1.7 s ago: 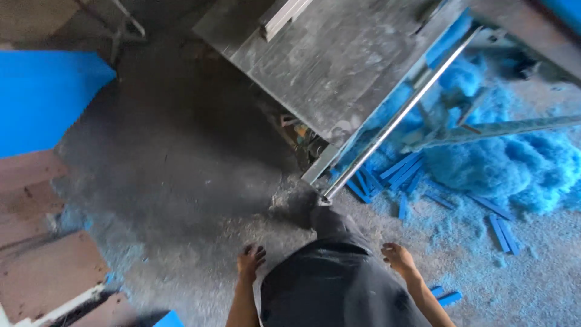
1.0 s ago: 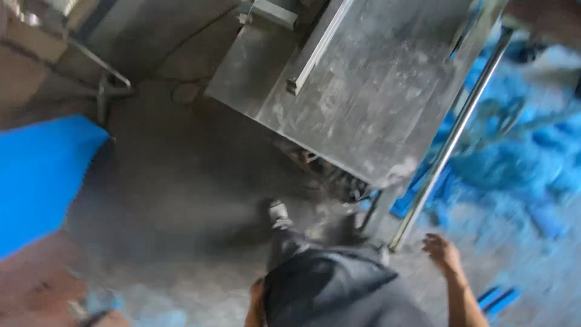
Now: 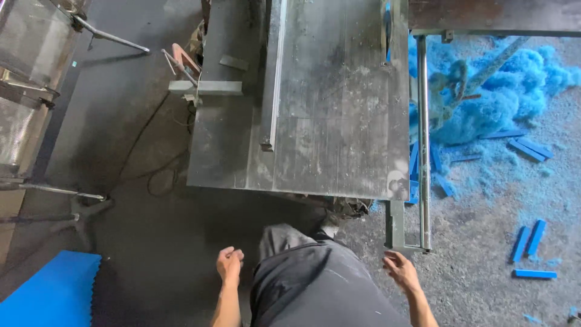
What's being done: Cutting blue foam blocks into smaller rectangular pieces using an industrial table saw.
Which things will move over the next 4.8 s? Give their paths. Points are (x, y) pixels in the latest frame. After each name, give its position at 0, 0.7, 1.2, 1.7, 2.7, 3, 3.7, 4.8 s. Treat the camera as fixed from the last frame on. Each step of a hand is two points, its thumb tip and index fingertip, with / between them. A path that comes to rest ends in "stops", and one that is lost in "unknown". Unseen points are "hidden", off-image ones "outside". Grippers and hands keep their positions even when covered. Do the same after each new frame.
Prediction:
left hand: (235, 248)/(237, 247) (269, 120)/(248, 108) (274, 114)/(261, 115) (274, 110)/(261, 111) stops
right hand: (385, 260)/(385, 255) (358, 307)/(361, 306) (373, 277)/(373, 282) (396, 197)/(386, 211) (392, 193)/(393, 207) stops

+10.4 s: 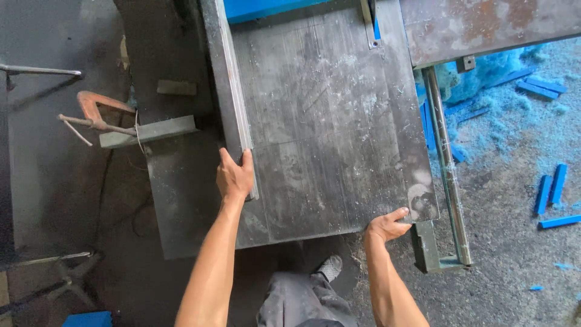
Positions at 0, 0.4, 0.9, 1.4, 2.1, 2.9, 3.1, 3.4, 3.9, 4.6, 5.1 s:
blue rectangular foam block: hidden hidden hidden (290, 21) (290, 21) (293, 34) (295, 35) (298, 59) (321, 189) (554, 274) outside
left hand: (247, 150)/(229, 151) (248, 151)/(228, 153) (247, 153)/(230, 157) (247, 154)/(232, 159) (247, 154)/(221, 144) (253, 42)/outside (256, 43)/outside (253, 64)/(242, 16) (270, 178)/(257, 153) (485, 261)/(468, 244) outside
right hand: (406, 208)/(408, 216) (405, 208)/(407, 214) (404, 208)/(406, 215) (404, 205)/(408, 210) (404, 203)/(402, 211) (409, 197)/(408, 203) (408, 197)/(405, 206) (392, 209)/(394, 217) (306, 245)/(307, 245) outside/(528, 324) outside

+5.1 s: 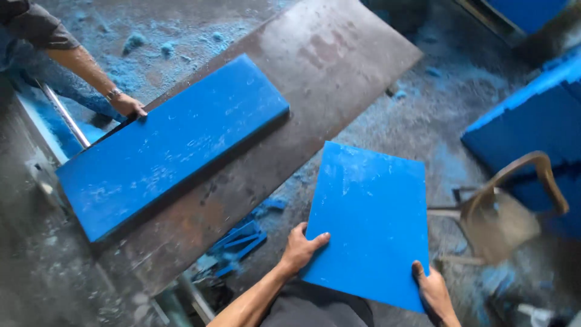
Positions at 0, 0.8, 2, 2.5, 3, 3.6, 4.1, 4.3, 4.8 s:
blue rectangular foam block: (370, 223) (307, 40) (256, 13) (256, 13) (256, 13) hidden hidden hidden hidden
left hand: (327, 233)/(319, 226) (302, 79)/(291, 78) unknown
right hand: (415, 258)/(414, 269) (343, 46)/(344, 33) (379, 117)/(375, 112) (381, 134)/(377, 130) (362, 201)/(356, 197) (314, 257)/(310, 250) (259, 300)/(257, 290) (287, 291)/(279, 287) outside

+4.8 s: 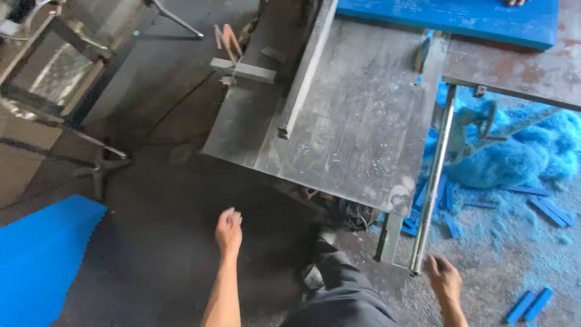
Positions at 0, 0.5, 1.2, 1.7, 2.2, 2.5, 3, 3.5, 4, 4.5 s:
left hand: (236, 213)/(234, 208) (290, 102)/(278, 94) (291, 84)/(279, 87) stops
right hand: (430, 257)/(428, 257) (409, 186)/(413, 188) (409, 172)/(415, 182) (410, 167)/(416, 178) stops

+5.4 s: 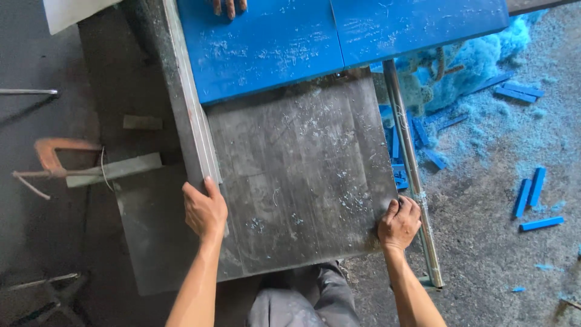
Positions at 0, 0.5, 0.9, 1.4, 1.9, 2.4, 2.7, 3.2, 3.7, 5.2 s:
blue rectangular foam block: (263, 44) (263, 44) (253, 52) (266, 75) (273, 91) (293, 161) (331, 230) (375, 277) (475, 287) outside
left hand: (209, 178)/(193, 185) (219, 120)/(204, 102) (230, 92)/(217, 82) (221, 78)/(196, 40) (225, 96)/(202, 51) (248, 159)/(223, 126) (277, 229)/(249, 206) (327, 291)/(318, 278) (435, 303)/(423, 291) outside
right hand: (394, 201)/(401, 197) (297, 138)/(297, 120) (251, 68)/(258, 45) (258, 83)/(263, 59) (263, 104)/(267, 80) (288, 180)/(294, 158) (342, 291)/(366, 282) outside (562, 325)/(547, 323) outside

